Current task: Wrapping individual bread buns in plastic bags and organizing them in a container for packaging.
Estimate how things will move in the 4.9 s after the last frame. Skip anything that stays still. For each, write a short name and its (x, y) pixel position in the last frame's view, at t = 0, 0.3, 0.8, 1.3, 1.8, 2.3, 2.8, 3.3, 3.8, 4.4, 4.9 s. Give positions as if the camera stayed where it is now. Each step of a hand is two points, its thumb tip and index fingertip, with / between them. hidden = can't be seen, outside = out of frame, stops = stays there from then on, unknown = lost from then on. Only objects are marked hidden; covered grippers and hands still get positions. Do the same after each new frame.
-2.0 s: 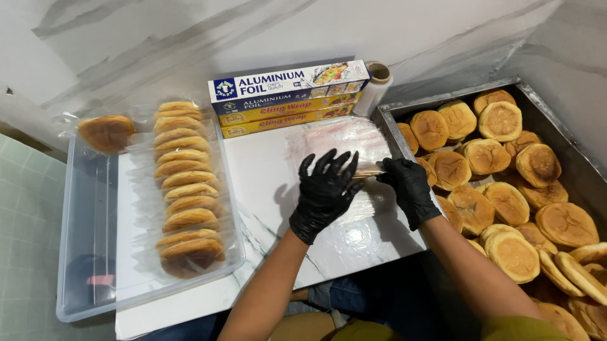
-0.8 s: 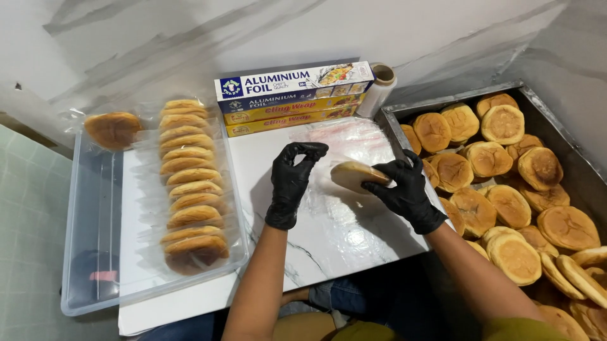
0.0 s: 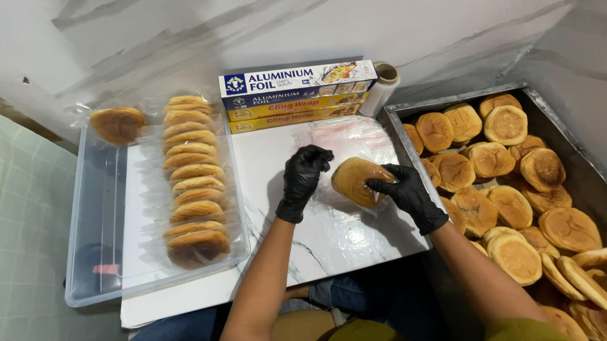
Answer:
golden bun in a clear plastic bag: (360, 182) (364, 171) (343, 160) (342, 160) (342, 161) (358, 176) (359, 177) (352, 190) (355, 191) (362, 172) (342, 157)
left hand: (328, 152)/(331, 153) (356, 164)/(356, 149) (338, 155)/(343, 148) (339, 154)/(342, 147) (339, 155)/(340, 146) (357, 158)/(356, 147) (322, 145)/(335, 138) (355, 176)/(345, 157) (345, 164)/(336, 137) (364, 169)/(363, 155) (338, 152)/(337, 143)
right hand: (358, 185)/(368, 169) (362, 173)/(369, 161) (385, 161)/(385, 150) (367, 174)/(371, 156) (367, 174)/(374, 156) (357, 183)/(365, 169) (357, 182)/(365, 171) (358, 196)/(366, 176) (354, 199)/(360, 178) (356, 176)/(361, 167) (377, 167)/(378, 155)

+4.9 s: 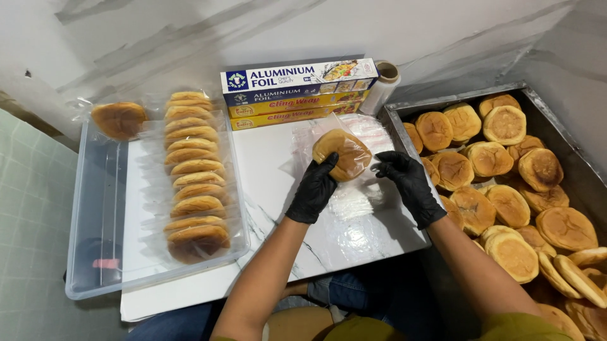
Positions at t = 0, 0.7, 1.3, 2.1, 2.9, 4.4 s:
golden bun in a clear plastic bag: (341, 154) (340, 151) (349, 157) (354, 164) (239, 113) (130, 127)
left hand: (337, 149)/(337, 141) (335, 149)/(334, 139) (347, 157)/(345, 144) (338, 148)/(324, 128) (233, 106)/(233, 97) (124, 124)/(115, 113)
right hand: (376, 164)/(377, 153) (341, 193)/(347, 194) (377, 168)/(383, 149) (361, 174)/(372, 158) (377, 165)/(380, 160) (386, 154)/(384, 150)

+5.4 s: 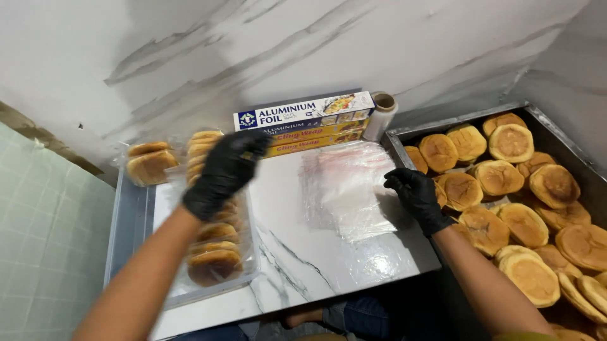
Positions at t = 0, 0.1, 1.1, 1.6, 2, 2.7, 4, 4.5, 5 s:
clear plastic bag: (355, 192) (355, 192) (365, 194) (370, 194) (369, 200) (369, 205) (363, 208) stops
left hand: (263, 154)/(270, 144) (345, 197)/(346, 184) (359, 182)/(360, 165) (367, 170)/(348, 143) (363, 182)/(360, 165) (361, 173)/(351, 182) (359, 181)/(355, 173) (361, 180)/(359, 172) (352, 182)/(350, 182)
right hand: (388, 176)/(386, 177) (389, 178)/(387, 177) (379, 178)/(378, 179) (394, 173)/(392, 170) (387, 178)/(389, 173) (356, 211)/(368, 173) (382, 183)/(382, 176) (385, 180)/(385, 177) (387, 180)/(385, 175)

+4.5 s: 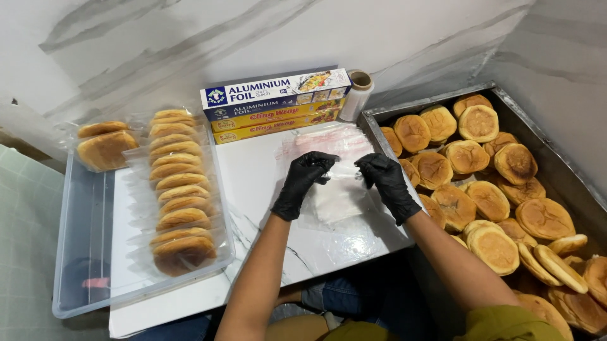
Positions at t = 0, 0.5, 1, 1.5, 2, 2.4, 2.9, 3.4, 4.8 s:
round golden bun: (495, 251) (495, 251) (495, 251) (495, 251) (495, 251) (495, 251) (495, 251) (495, 251) (349, 170)
clear plastic bag: (341, 192) (338, 195) (340, 194) (348, 188) (343, 196) (342, 200) (341, 193) (340, 200) (337, 207)
left hand: (336, 162)/(334, 154) (327, 165)/(325, 165) (326, 159)/(320, 164) (334, 166)/(327, 169) (333, 160)/(334, 145) (330, 166)/(330, 168) (326, 170)/(321, 168) (325, 175)/(322, 167) (360, 180)/(341, 169)
right hand: (359, 162)/(360, 160) (362, 162)/(359, 157) (361, 164)/(359, 166) (384, 147)/(379, 148) (369, 158)/(365, 157) (366, 161)/(361, 161) (367, 161)/(363, 158) (454, 187)/(456, 176) (360, 161)/(360, 158)

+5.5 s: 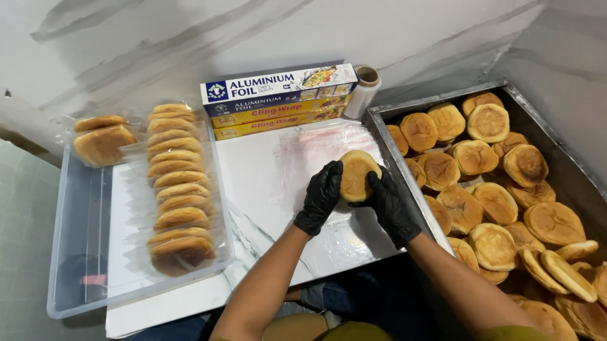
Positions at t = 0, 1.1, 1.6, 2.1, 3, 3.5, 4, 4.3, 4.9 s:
round golden bun: (358, 175) (354, 177) (368, 165) (352, 170) (355, 178) (357, 186) (357, 185) (356, 184) (362, 181)
left hand: (342, 166)/(337, 163) (348, 168)/(339, 166) (338, 158)/(357, 175) (358, 170)/(349, 157) (358, 162)/(355, 167) (356, 175)/(353, 173) stops
right hand: (363, 167)/(364, 160) (354, 184)/(358, 163) (373, 173)/(378, 161) (383, 176)/(387, 155) (362, 186)/(378, 160) (383, 175)/(380, 162) (388, 173)/(391, 165) (357, 192)/(380, 159) (364, 181)/(379, 156)

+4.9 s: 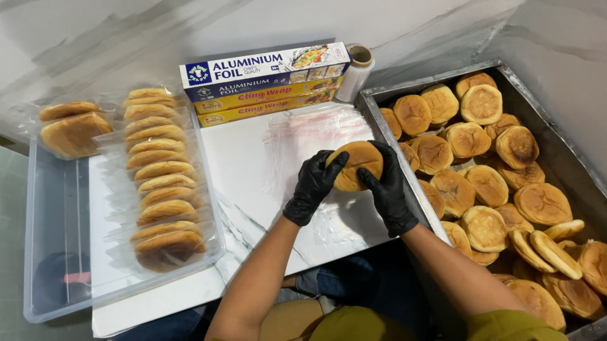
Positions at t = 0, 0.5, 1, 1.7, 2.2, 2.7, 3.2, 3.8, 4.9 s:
round golden bun: (355, 166) (367, 158) (397, 143) (363, 149) (360, 157) (360, 160) (358, 171) (353, 183) (368, 148)
clear plastic bag: (341, 207) (342, 197) (346, 193) (352, 203) (357, 197) (354, 185) (353, 186) (351, 188) (357, 164)
left hand: (348, 157)/(341, 158) (336, 151)/(340, 150) (335, 176)/(336, 154) (338, 184)/(345, 175) (340, 176)/(343, 168) (341, 166)/(334, 166) (342, 162)/(330, 167) (340, 162)/(329, 166) (345, 158)/(347, 138)
right hand: (357, 166)/(372, 140) (373, 157)/(374, 138) (410, 135)/(399, 132) (368, 158)/(377, 122) (367, 161)/(366, 136) (353, 176)/(361, 138) (356, 167)/(361, 138) (358, 162)/(346, 150) (377, 148)/(390, 122)

